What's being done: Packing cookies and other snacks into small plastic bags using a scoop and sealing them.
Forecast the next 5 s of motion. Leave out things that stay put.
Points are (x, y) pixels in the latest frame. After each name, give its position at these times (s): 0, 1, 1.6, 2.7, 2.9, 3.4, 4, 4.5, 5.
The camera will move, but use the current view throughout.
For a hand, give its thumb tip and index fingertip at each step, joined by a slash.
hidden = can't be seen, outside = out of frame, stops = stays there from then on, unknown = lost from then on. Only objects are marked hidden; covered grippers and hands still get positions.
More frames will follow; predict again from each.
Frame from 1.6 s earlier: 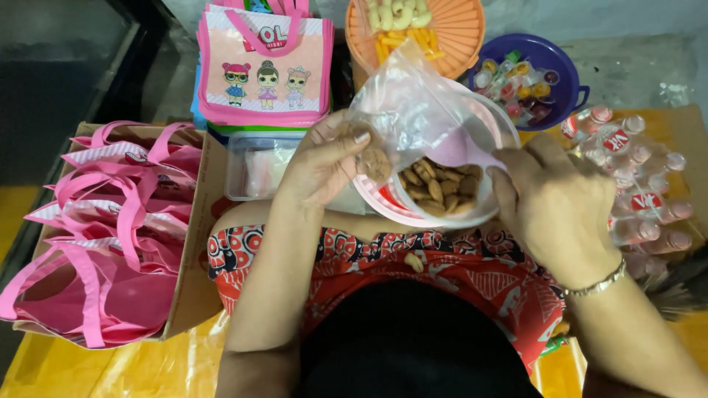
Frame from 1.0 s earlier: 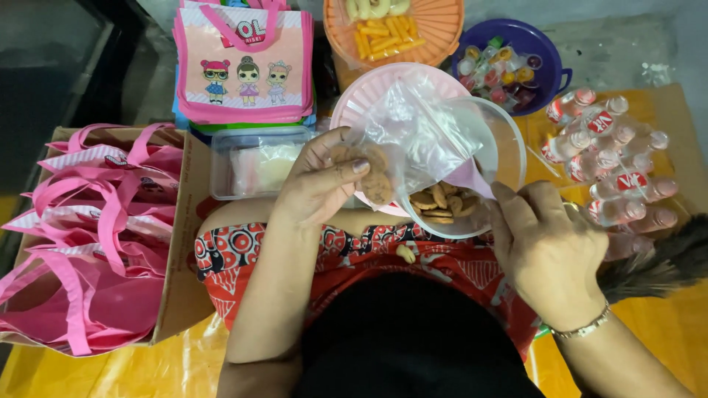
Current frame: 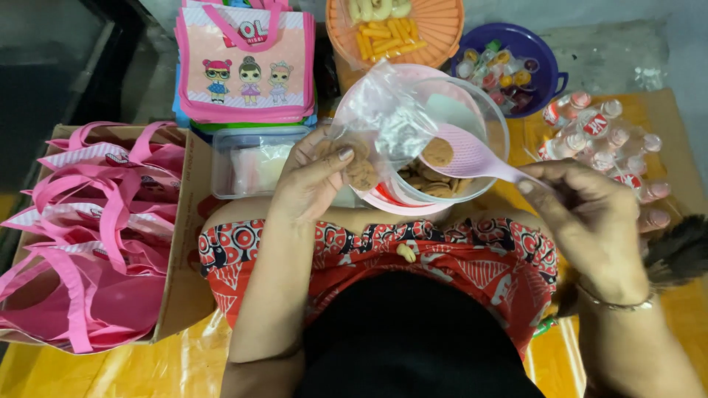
small clear zip bag of cookies: (378, 130) (398, 209) (405, 207) (412, 225) (411, 226) (398, 207) (398, 234) (393, 234) (395, 244)
lilac plastic scoop: (478, 160) (535, 190) (520, 205) (522, 221) (521, 219) (520, 210) (509, 211) (492, 223) (487, 229)
left hand: (347, 156)/(344, 132) (376, 238)/(369, 202) (393, 239)/(392, 185) (398, 245)/(397, 222) (406, 238)/(406, 222) (399, 216)/(400, 211) (407, 251)/(400, 237) (400, 252)/(398, 230) (403, 252)/(414, 220)
right hand: (523, 186)/(521, 171) (610, 209)/(598, 187) (586, 223)/(577, 198) (593, 242)/(583, 218) (589, 242)/(581, 216) (580, 229)/(573, 207) (573, 229)/(566, 207) (559, 235)/(545, 212) (549, 233)/(531, 214)

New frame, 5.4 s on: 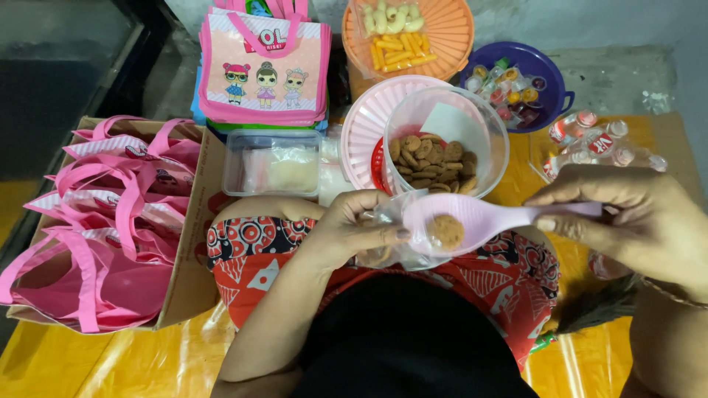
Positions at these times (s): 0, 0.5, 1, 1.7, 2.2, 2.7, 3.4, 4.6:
small clear zip bag of cookies: (396, 234) (389, 249) (427, 193) (457, 203) (455, 210) (441, 175) (429, 173) (423, 209)
lilac plastic scoop: (481, 221) (472, 227) (491, 164) (507, 143) (508, 159) (541, 105) (535, 164) (499, 207)
left hand: (408, 237)/(400, 225) (402, 218)/(388, 233) (431, 152)/(417, 170) (441, 183)/(452, 160) (452, 189)/(463, 175) (420, 140)/(424, 131) (428, 184)/(423, 163) (448, 247)/(434, 194)
right hand: (542, 226)/(523, 207) (528, 233)/(512, 213) (547, 168)/(535, 145) (561, 134)/(556, 115) (556, 144)/(549, 144) (557, 183)/(588, 115) (448, 217)/(461, 190) (452, 231)/(459, 209)

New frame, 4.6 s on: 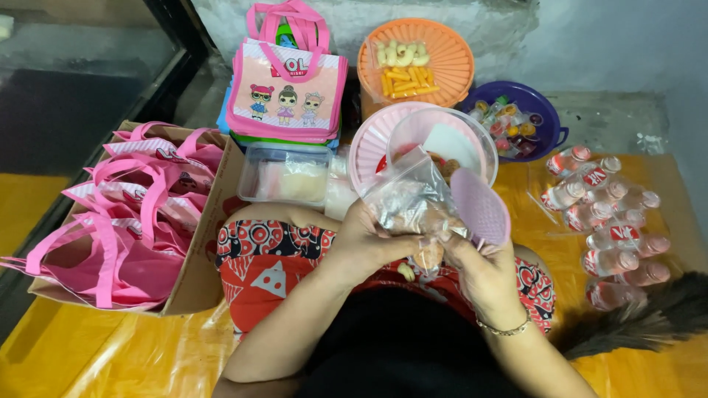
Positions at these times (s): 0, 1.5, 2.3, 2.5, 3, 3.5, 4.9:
small clear zip bag of cookies: (414, 210) (419, 216) (348, 165) (350, 166) (361, 181) (379, 174) (345, 191)
lilac plastic scoop: (481, 212) (458, 156) (479, 170) (568, 142) (519, 145) (481, 107) (461, 111)
red ribbed round lid: (387, 164) (387, 164) hidden hidden hidden hidden (438, 153)
left hand: (433, 242)/(423, 195) (428, 224)/(421, 199) (361, 191)/(341, 161) (361, 193)/(341, 162) (374, 201)/(356, 177) (382, 188)/(381, 150) (342, 208)/(350, 174)
right hand: (440, 233)/(447, 213) (447, 191)/(448, 181) (493, 217)/(491, 204) (550, 204)/(545, 199) (492, 179)/(496, 182) (480, 113)/(468, 139) (456, 148)/(483, 133)

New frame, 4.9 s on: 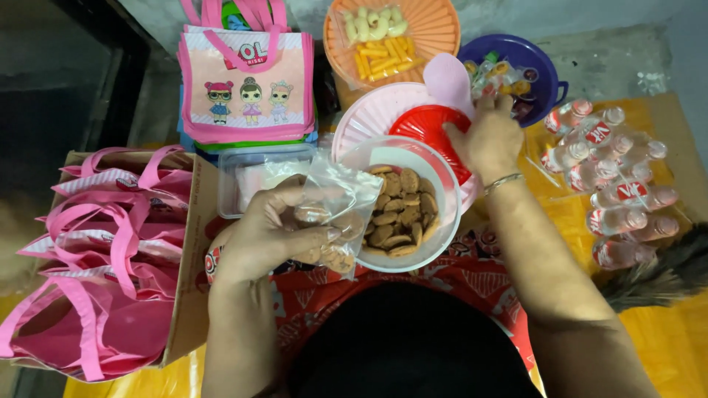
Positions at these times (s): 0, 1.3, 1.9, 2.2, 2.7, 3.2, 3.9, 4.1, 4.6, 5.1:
small clear zip bag of cookies: (335, 216) (321, 210) (395, 257) (449, 251) (453, 229) (435, 228) (412, 226) (400, 230) (392, 227) (382, 211)
lilac plastic scoop: (451, 86) (424, 186) (476, 89) (410, 71) (427, 59) (492, 126) (485, 115) (424, 170) (463, 107) (624, 48)
clear round cookie tub: (396, 206) (396, 206) (396, 206) (441, 165) (445, 160) (439, 162) (428, 153) (429, 154) (429, 154) (525, 133)
red ribbed round lid: (431, 138) (465, 142) (445, 152) (440, 155) (445, 151) (440, 150) (428, 140) (429, 137) (429, 140) (531, 119)
left hand: (335, 237)/(338, 194) (323, 219)/(329, 192) (381, 264)/(390, 245) (419, 258)/(424, 241) (438, 239)/(446, 225) (415, 232)/(428, 224) (383, 229)/(400, 226) (373, 229)/(390, 225) (382, 224)/(391, 218) (379, 212)/(384, 198)
right hand: (451, 129)/(478, 108) (457, 207)/(460, 184) (504, 123)/(498, 113) (448, 80)/(447, 71) (452, 79)/(459, 84) (492, 151)/(499, 143) (478, 145)/(513, 105) (442, 186)/(452, 145) (476, 131)/(484, 130) (602, 121)/(606, 111)

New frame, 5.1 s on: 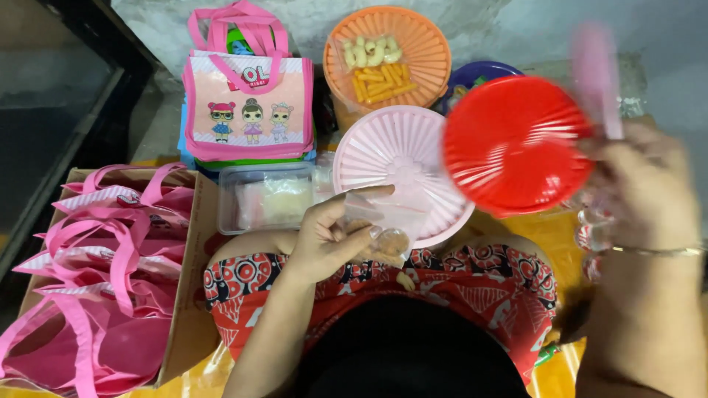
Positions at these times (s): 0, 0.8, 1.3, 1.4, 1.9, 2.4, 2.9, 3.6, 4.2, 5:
small clear zip bag of cookies: (382, 230) (383, 229) (394, 228) (399, 225) (428, 253) (451, 285) (461, 299) (472, 306) (469, 326) (440, 316)
lilac plastic scoop: (598, 83) (549, 178) (509, 173) (497, 172) (506, 181) stops
clear round cookie tub: (513, 157) (501, 197) (502, 192) stops
red ribbed round lid: (518, 145) (503, 188) (503, 182) stops
left hand: (379, 231)/(383, 218) (383, 224)/(383, 209) (390, 208)/(395, 201) (390, 207)/(396, 204) (410, 245)/(422, 243) (432, 287)/(441, 285) (451, 311)/(451, 302) (465, 311)/(462, 314) (460, 328)/(455, 333) (422, 309)/(413, 312)
right hand: (583, 147)/(586, 137) (528, 204)/(537, 207) (525, 196)/(527, 186) (508, 198)/(513, 186) (529, 192)/(530, 185) (490, 273)/(492, 263) (501, 294)/(498, 291) (489, 304)/(488, 304) (499, 328)/(503, 327) (483, 307)/(496, 313)

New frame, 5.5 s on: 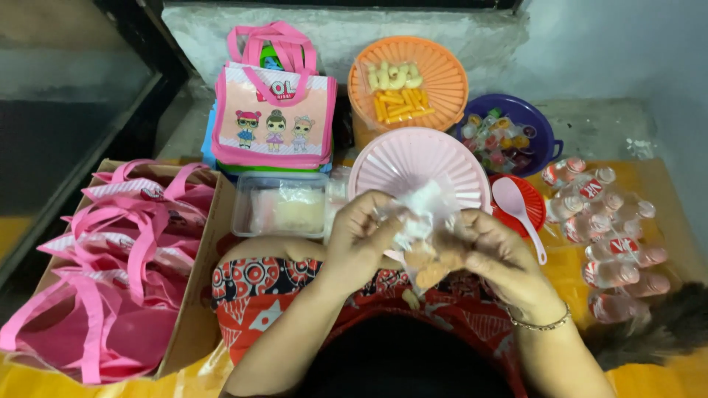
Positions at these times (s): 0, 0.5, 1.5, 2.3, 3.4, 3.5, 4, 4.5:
small clear zip bag of cookies: (426, 234) (432, 88) (436, 96) stops
small empty clear zip bag: hidden hidden hidden (333, 205) (350, 196) (346, 195) (363, 239) (421, 251)
left hand: (411, 215)/(410, 209) (405, 91)/(401, 86) (397, 110)/(390, 101) (295, 218)/(292, 220) (348, 223)/(347, 220) (341, 219)/(345, 215) (357, 234)/(336, 196) (403, 227)/(404, 229)
right hand: (469, 256)/(449, 221) (458, 87)/(463, 85) (535, 104)/(530, 110) (450, 256)/(450, 235) (412, 267)/(410, 254) (414, 269)/(412, 256) (424, 248)/(396, 225) (436, 245)/(432, 250)

